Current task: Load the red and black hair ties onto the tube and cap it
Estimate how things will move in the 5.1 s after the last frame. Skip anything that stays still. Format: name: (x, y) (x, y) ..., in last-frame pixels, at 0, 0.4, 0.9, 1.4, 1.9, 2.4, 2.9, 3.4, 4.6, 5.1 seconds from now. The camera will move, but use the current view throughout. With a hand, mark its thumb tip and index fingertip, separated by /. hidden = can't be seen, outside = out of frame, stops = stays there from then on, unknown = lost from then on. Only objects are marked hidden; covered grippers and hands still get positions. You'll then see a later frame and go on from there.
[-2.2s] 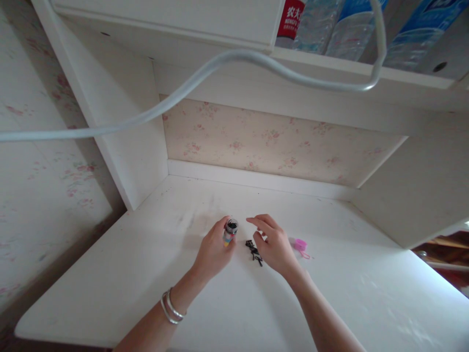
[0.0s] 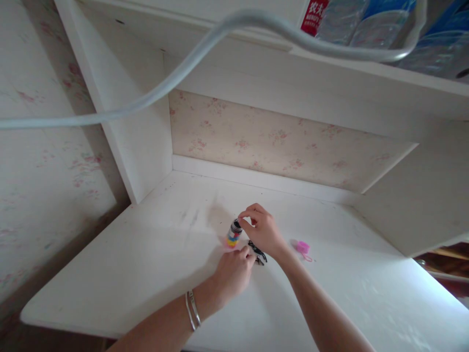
small black hair tie: hidden hidden hidden hidden hidden (268, 248) (268, 249) (272, 242) (239, 220) hidden
left hand: (250, 263)/(251, 265) (250, 261)/(250, 264) (249, 245)/(251, 243) (235, 223)/(237, 221) (233, 222)/(235, 220) (258, 262)/(260, 262) (260, 269)/(260, 268) (258, 268)/(258, 269) (257, 268)/(254, 268) (254, 261)/(256, 262)
right hand: (242, 219)/(238, 220) (252, 222)/(247, 223) (280, 239)/(275, 239) (279, 243)/(273, 244) (268, 254)/(264, 253) (269, 256)/(265, 256) (274, 256)/(270, 257) (277, 244)/(273, 248) (245, 217)/(242, 222) (271, 242)/(269, 245)

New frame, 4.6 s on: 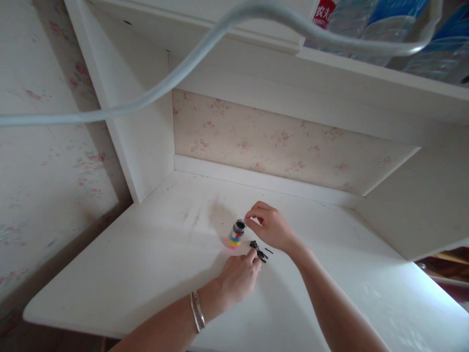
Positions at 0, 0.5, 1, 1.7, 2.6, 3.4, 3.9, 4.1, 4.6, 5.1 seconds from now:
small black hair tie: hidden hidden (259, 244) (244, 223) (244, 223) (244, 222) hidden hidden hidden hidden
small black hair tie: (269, 251) (269, 251) (269, 251) (270, 249) (270, 249) (269, 251) (261, 229) (251, 221) (244, 221) (243, 225)
left hand: (260, 269)/(257, 270) (257, 262)/(258, 263) (258, 253)/(260, 252) (242, 234)/(246, 223) (241, 225)/(243, 222) (234, 224)/(240, 222) (241, 235)/(240, 214) (241, 235)/(241, 217) (244, 237)/(247, 227) (245, 238)/(247, 227)
right hand: (249, 218)/(245, 223) (273, 244)/(271, 246) (275, 252)/(269, 254) (276, 250)/(271, 251) (275, 250)/(270, 252) (275, 251)/(269, 254) (267, 231)/(261, 235) (254, 222)/(249, 225) (247, 224)/(245, 226) (248, 224)/(242, 222)

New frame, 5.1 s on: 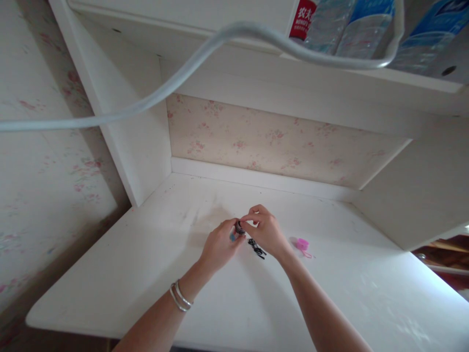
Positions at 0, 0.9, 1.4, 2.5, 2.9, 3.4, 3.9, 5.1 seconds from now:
left hand: (242, 235)/(243, 224) (242, 235)/(243, 222) (243, 235)/(240, 219) (261, 266)/(261, 265) (258, 259)/(260, 264) (258, 258)/(260, 263) (242, 221)/(242, 220) (239, 216)/(237, 220)
right hand: (244, 221)/(239, 220) (255, 235)/(237, 225) (266, 232)/(254, 222) (272, 249)/(267, 253) (275, 245)/(271, 251) (274, 246)/(269, 251) (273, 248)/(268, 253) (272, 253)/(263, 243)

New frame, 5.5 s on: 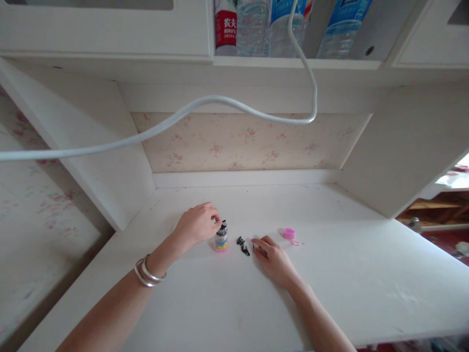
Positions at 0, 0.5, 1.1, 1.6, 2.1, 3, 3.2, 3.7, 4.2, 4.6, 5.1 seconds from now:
small black hair tie: (258, 247) (259, 245) (259, 246) (259, 247) (254, 246) (219, 224) (221, 227) hidden hidden hidden hidden
left hand: (218, 221)/(218, 225) (219, 223)/(222, 225) (213, 233)/(225, 232) (213, 233)/(224, 230) (211, 231)/(221, 222) (222, 242)/(221, 228) stops
right hand: (258, 249)/(250, 244) (258, 249)/(253, 240) (259, 249)/(254, 243) (258, 248)/(253, 245) (258, 247)/(254, 251) (224, 223)/(222, 221) (222, 229)/(219, 217) (224, 229)/(219, 219) (233, 225)/(218, 224) (236, 230)/(218, 228) (236, 232)/(218, 226)

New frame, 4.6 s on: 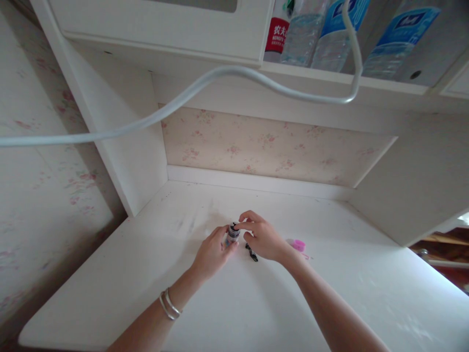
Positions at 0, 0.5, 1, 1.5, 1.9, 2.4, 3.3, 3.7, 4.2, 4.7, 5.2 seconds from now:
small black hair tie: hidden hidden hidden hidden hidden hidden (256, 249) (238, 225) (238, 226) hidden hidden
small black hair tie: hidden hidden hidden hidden hidden (258, 254) (260, 247) (260, 248) (260, 248) (260, 235) (241, 220)
left hand: (234, 242)/(235, 230) (234, 242)/(234, 228) (235, 243)/(235, 229) (236, 243)/(235, 228) (232, 243)/(231, 236) (253, 262)/(252, 263) (253, 255)/(255, 252) (236, 226)/(235, 225) (235, 226)/(237, 224) (223, 232)/(224, 231) (221, 241)/(226, 243)
right hand: (251, 233)/(233, 229) (251, 236)/(233, 227) (249, 239)/(234, 230) (255, 231)/(243, 222) (263, 249)/(258, 249) (264, 256)/(257, 258) (267, 248)/(261, 251) (267, 248)/(260, 252) (266, 248)/(260, 252) (266, 234)/(261, 238) (246, 220)/(241, 221)

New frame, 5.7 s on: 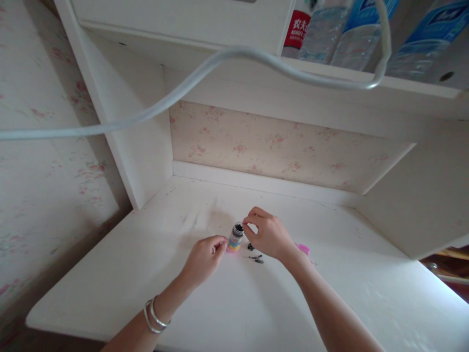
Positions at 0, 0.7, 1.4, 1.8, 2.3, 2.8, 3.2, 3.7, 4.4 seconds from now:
small black hair tie: (252, 257) (252, 257) (253, 257) (252, 257) (242, 228) (239, 227) hidden hidden hidden
small black hair tie: hidden hidden (262, 258) (263, 257) (263, 257) (263, 257) (263, 257) (263, 247) (239, 226)
left hand: (225, 242)/(230, 248) (226, 242)/(230, 248) (249, 265)/(251, 265) (250, 259)/(252, 264) (243, 232)/(243, 232) (240, 224)/(240, 225) (240, 241)/(242, 239) (246, 263)/(248, 271) (238, 266)/(236, 275)
right hand: (247, 225)/(242, 227) (248, 222)/(245, 229) (267, 265)/(261, 263) (269, 260)/(264, 264) (270, 262)/(264, 261) (270, 264)/(263, 262) (269, 259)/(263, 261) (269, 246)/(264, 250) (243, 224)/(239, 226)

